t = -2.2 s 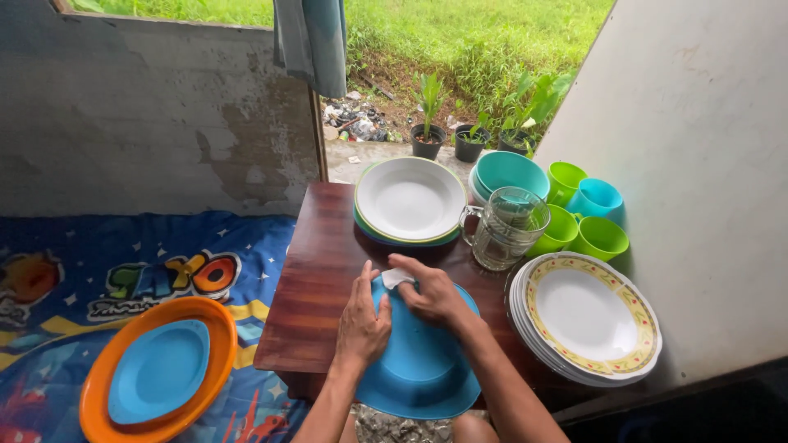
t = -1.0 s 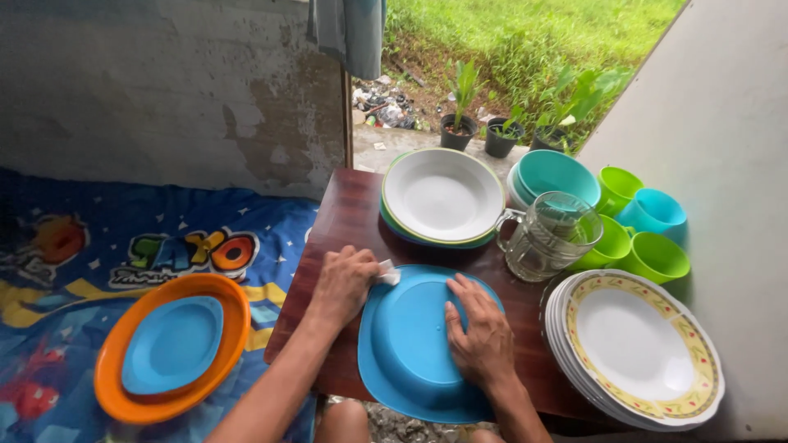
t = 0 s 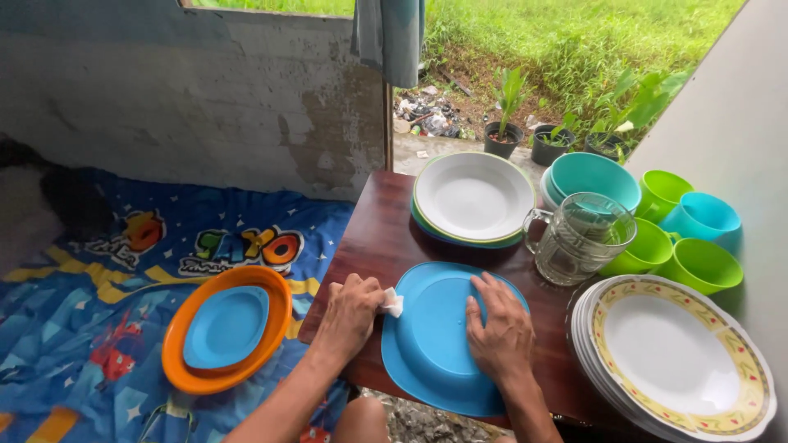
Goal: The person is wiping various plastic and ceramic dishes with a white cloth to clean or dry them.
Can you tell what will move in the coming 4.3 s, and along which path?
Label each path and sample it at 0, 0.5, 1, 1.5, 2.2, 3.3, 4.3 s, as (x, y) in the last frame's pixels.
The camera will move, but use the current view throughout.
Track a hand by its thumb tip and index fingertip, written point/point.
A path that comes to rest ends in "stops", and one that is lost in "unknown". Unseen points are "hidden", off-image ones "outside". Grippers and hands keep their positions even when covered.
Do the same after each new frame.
small white cloth: (392, 303) (430, 271) (468, 268) (494, 299) (490, 302) (482, 275) hidden
left hand: (377, 303)/(386, 305) (412, 273)/(425, 272) (450, 271)/(461, 269) (449, 304)/(447, 275) (436, 303)/(429, 273) (430, 298)/(428, 272) (435, 283)/(434, 264)
right hand: (471, 298)/(476, 276) (471, 300)/(476, 281) (468, 298)/(475, 276) (499, 313)/(494, 282) (497, 325)/(493, 293) (485, 279)/(478, 266) (501, 340)/(500, 310)

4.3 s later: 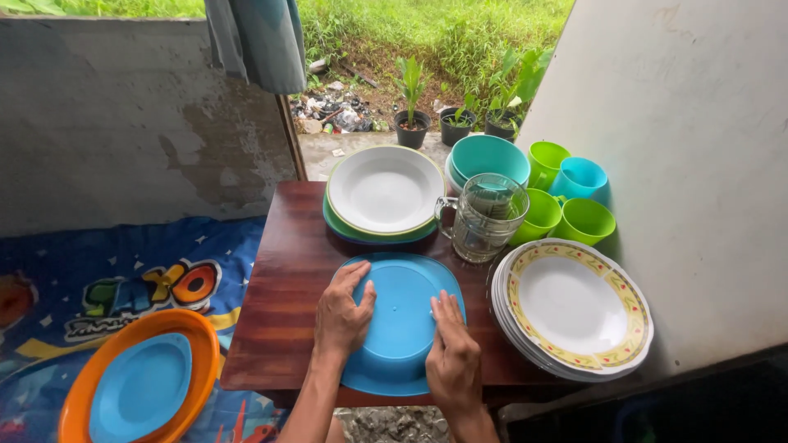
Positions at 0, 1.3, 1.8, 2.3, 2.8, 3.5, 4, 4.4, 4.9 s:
blue plastic plate: (396, 322) (384, 336) (395, 337) stops
small white cloth: hidden (421, 285) (397, 270) (403, 266) (419, 272) (447, 285) (443, 290) (396, 271) (438, 299)
left hand: (370, 282)/(367, 263) (394, 294)/(379, 263) (383, 299)/(355, 278) (362, 298)/(359, 273) (363, 299)/(331, 260) (369, 298)/(359, 268) (370, 300)/(361, 273) (374, 300)/(367, 274) (374, 298)/(369, 274)
right hand: (442, 323)/(436, 295) (428, 297)/(421, 279) (411, 274)/(398, 259) (409, 274)/(398, 262) (424, 279)/(412, 270) (449, 298)/(442, 283) (459, 308)/(444, 289) (409, 277)/(395, 264) (448, 317)/(439, 290)

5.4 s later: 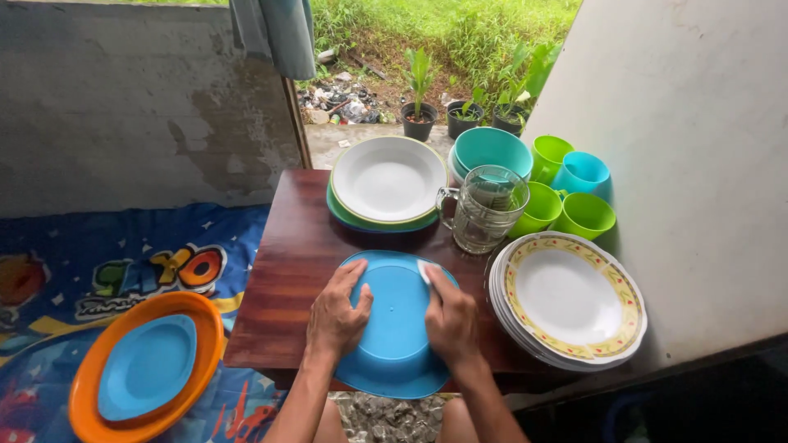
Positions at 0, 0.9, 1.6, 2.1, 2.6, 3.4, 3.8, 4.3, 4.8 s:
small white cloth: (426, 271) (438, 290) (436, 285) (392, 255) (395, 266) (416, 269) (427, 271) (432, 267) (435, 265)
right hand: (435, 285)/(428, 265) (449, 307)/(440, 281) (445, 308)/(435, 284) (409, 263)/(393, 249) (401, 270)/(395, 256) (422, 265)/(414, 248) (431, 278)/(425, 258) (398, 256)/(389, 241) (448, 267)/(437, 259)

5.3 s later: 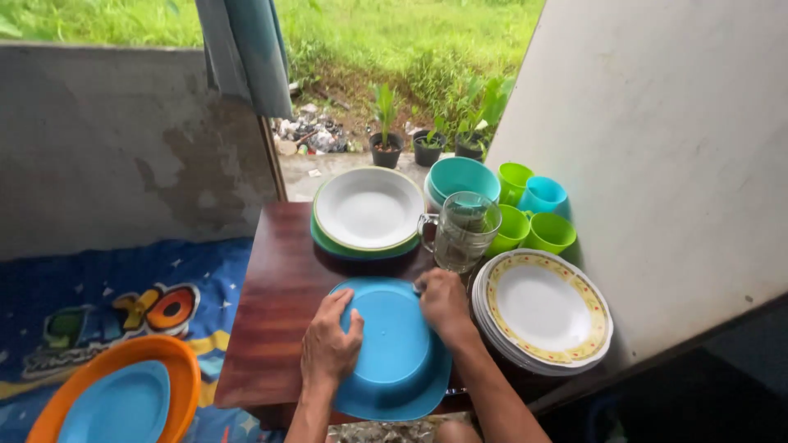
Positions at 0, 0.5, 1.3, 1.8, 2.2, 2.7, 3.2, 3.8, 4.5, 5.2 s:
blue plastic plate: (385, 346) (388, 355) (384, 350) (381, 350) (379, 350) (367, 337) (366, 339) (366, 343) (379, 356) (380, 358)
small white cloth: (419, 289) (406, 300) (382, 290) (394, 290) (422, 315) (375, 278) (405, 294) (411, 301) (416, 299) (399, 286)
left hand: (355, 311)/(348, 289) (358, 318)/(353, 295) (353, 313)/(347, 292) (353, 314)/(346, 293) (352, 315)/(345, 292) (361, 321)/(326, 294) (363, 302)/(352, 279) (358, 305)/(348, 282) (374, 318)/(364, 290) (371, 315)/(362, 293)
right hand: (427, 295)/(419, 290) (417, 308)/(407, 293) (388, 297)/(378, 282) (405, 293)/(398, 276) (427, 332)/(422, 312) (388, 283)/(372, 270) (415, 303)/(407, 287) (429, 313)/(414, 296) (424, 299)/(414, 295) (409, 286)/(399, 284)

